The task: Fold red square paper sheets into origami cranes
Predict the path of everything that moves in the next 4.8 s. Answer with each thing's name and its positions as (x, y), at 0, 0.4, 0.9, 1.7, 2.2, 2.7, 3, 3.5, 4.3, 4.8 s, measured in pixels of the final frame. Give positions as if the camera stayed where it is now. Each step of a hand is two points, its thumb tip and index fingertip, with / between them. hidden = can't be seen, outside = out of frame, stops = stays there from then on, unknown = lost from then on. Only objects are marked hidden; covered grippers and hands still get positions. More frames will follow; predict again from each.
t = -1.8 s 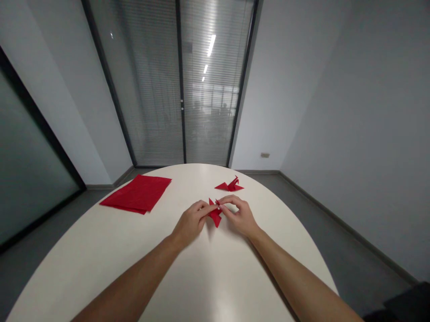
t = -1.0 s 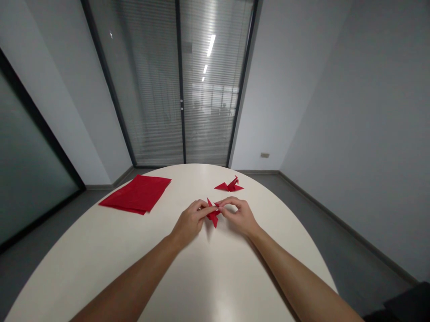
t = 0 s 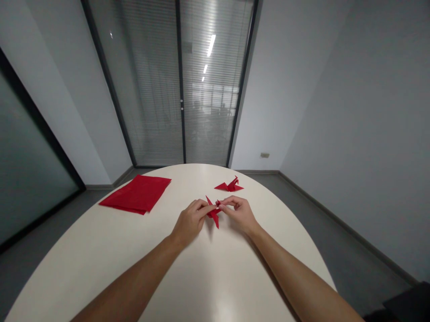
red origami crane: (214, 213) (214, 213) (214, 212) (215, 212) (215, 211) (215, 211) (214, 211) (213, 208) (212, 201) (223, 200)
left hand: (206, 212)/(219, 205) (205, 212)/(218, 204) (207, 210)/(215, 205) (206, 210)/(210, 208) (206, 210)/(208, 208) (205, 210)/(208, 211) (205, 209)/(207, 210) (203, 208)/(206, 208) (206, 206)/(201, 202) (205, 206)/(201, 200)
right hand: (219, 206)/(221, 206) (219, 205)/(221, 205) (219, 203)/(222, 201) (220, 201)/(223, 195) (221, 201)/(220, 193) (218, 204)/(218, 206) (217, 207)/(218, 201) (220, 201)/(220, 203) (214, 208)/(217, 196) (225, 203)/(228, 199)

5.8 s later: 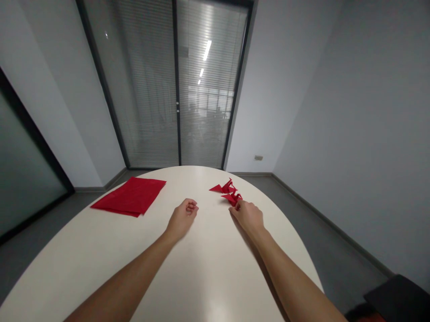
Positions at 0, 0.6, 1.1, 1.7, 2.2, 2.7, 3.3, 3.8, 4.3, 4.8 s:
red square paper sheet: (131, 195) (131, 195) (131, 195) (131, 195) (131, 195) (136, 189) (197, 225) (206, 230) stops
left hand: (198, 208)/(197, 206) (197, 214)/(199, 208) (197, 214)/(199, 207) (196, 214)/(199, 208) (165, 202)/(163, 191) (152, 196)/(154, 182) (208, 226)/(213, 219) (198, 218)/(199, 218) (198, 219)/(200, 208) (198, 218)/(203, 205)
right hand: (233, 208)/(237, 211) (229, 210)/(232, 214) (226, 207)/(227, 206) (223, 207)/(226, 199) (227, 206)/(229, 210) (227, 206)/(229, 208) (225, 202)/(220, 200) (206, 229)/(204, 210) (196, 230)/(197, 209) (204, 222)/(208, 204)

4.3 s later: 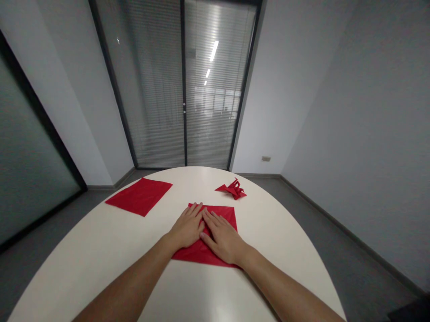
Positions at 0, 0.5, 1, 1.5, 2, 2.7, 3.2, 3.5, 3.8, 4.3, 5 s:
red square paper sheet: (208, 233) (211, 232) (202, 228) (201, 223) (203, 216) (200, 212) (198, 212) (197, 212) stops
left hand: (203, 222)/(206, 210) (204, 221)/(208, 208) (198, 221)/(199, 209) (202, 229)/(201, 214) (194, 214)/(197, 202) (195, 219)/(197, 206) (195, 223)/(200, 213) (199, 228)/(198, 213) (198, 226)/(198, 210) stops
right hand: (202, 233)/(203, 212) (209, 225)/(214, 207) (201, 225)/(205, 209) (202, 220)/(203, 204) (202, 216)/(208, 201) (203, 236)/(200, 210) (207, 222)/(201, 211) (208, 220)/(201, 212) (209, 215)/(205, 207) (204, 233)/(200, 214) (204, 233)/(199, 213)

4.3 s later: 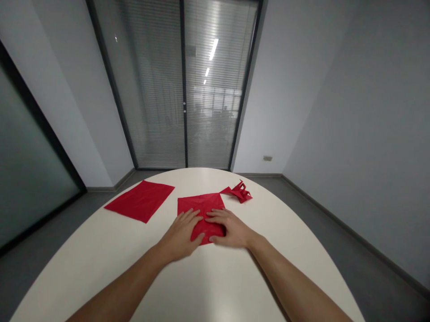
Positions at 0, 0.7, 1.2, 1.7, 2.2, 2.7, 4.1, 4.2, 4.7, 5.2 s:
red square paper sheet: (203, 218) (203, 216) (202, 213) (203, 208) (201, 210) (202, 216) (203, 220) (203, 220) (199, 217) (199, 215)
left hand: (203, 234)/(203, 218) (203, 232)/(203, 220) (195, 228)/(201, 222) (190, 218)/(191, 213) (181, 210)/(178, 200) (195, 225)/(197, 207) (196, 226)/(199, 210) (200, 229)/(203, 214) (200, 227)/(199, 212) (201, 223)/(201, 214)
right hand: (210, 243)/(205, 220) (210, 242)/(204, 220) (211, 239)/(206, 222) (221, 208)/(216, 212) (219, 210)/(218, 199) (220, 212)/(221, 194) (208, 226)/(212, 207) (208, 227)/(212, 207) (209, 227)/(206, 215) (208, 227)/(205, 217)

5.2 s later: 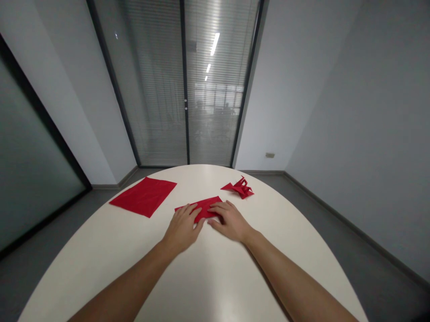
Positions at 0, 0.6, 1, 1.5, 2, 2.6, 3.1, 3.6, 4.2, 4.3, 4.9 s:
red square paper sheet: (202, 210) (204, 206) (208, 204) (208, 205) (210, 211) (207, 207) (206, 197) (209, 207) (210, 220) stops
left hand: (203, 218)/(203, 209) (193, 214)/(201, 206) (189, 203)/(193, 202) (190, 203)/(191, 202) (191, 213)/(200, 212) (197, 216)/(203, 208) (195, 206)/(197, 205) (199, 206)/(200, 203) (194, 209)/(202, 210) (197, 208)/(201, 207) (203, 219)/(207, 205)
right hand: (210, 221)/(207, 212) (218, 206)/(213, 204) (223, 200)/(224, 194) (228, 195)/(227, 191) (229, 196)/(226, 191) (226, 203)/(223, 200) (215, 210)/(218, 192) (218, 204)/(215, 204) (217, 205)/(215, 202) (216, 207)/(214, 202) (214, 209)/(210, 208)

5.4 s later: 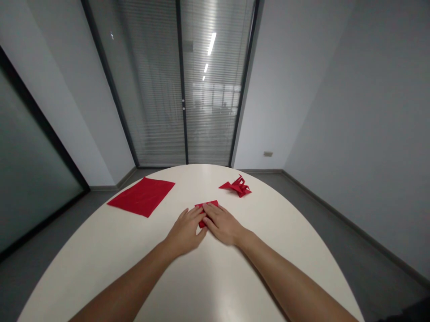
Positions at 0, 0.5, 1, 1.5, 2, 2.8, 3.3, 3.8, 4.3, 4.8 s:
left hand: (205, 227)/(211, 213) (203, 221)/(209, 215) (202, 223)/(208, 211) (197, 219)/(197, 205) (200, 220)/(205, 210) (196, 218)/(201, 216) (196, 215)/(199, 218) (193, 215)/(197, 210) (195, 216)/(198, 215) (193, 210)/(195, 209)

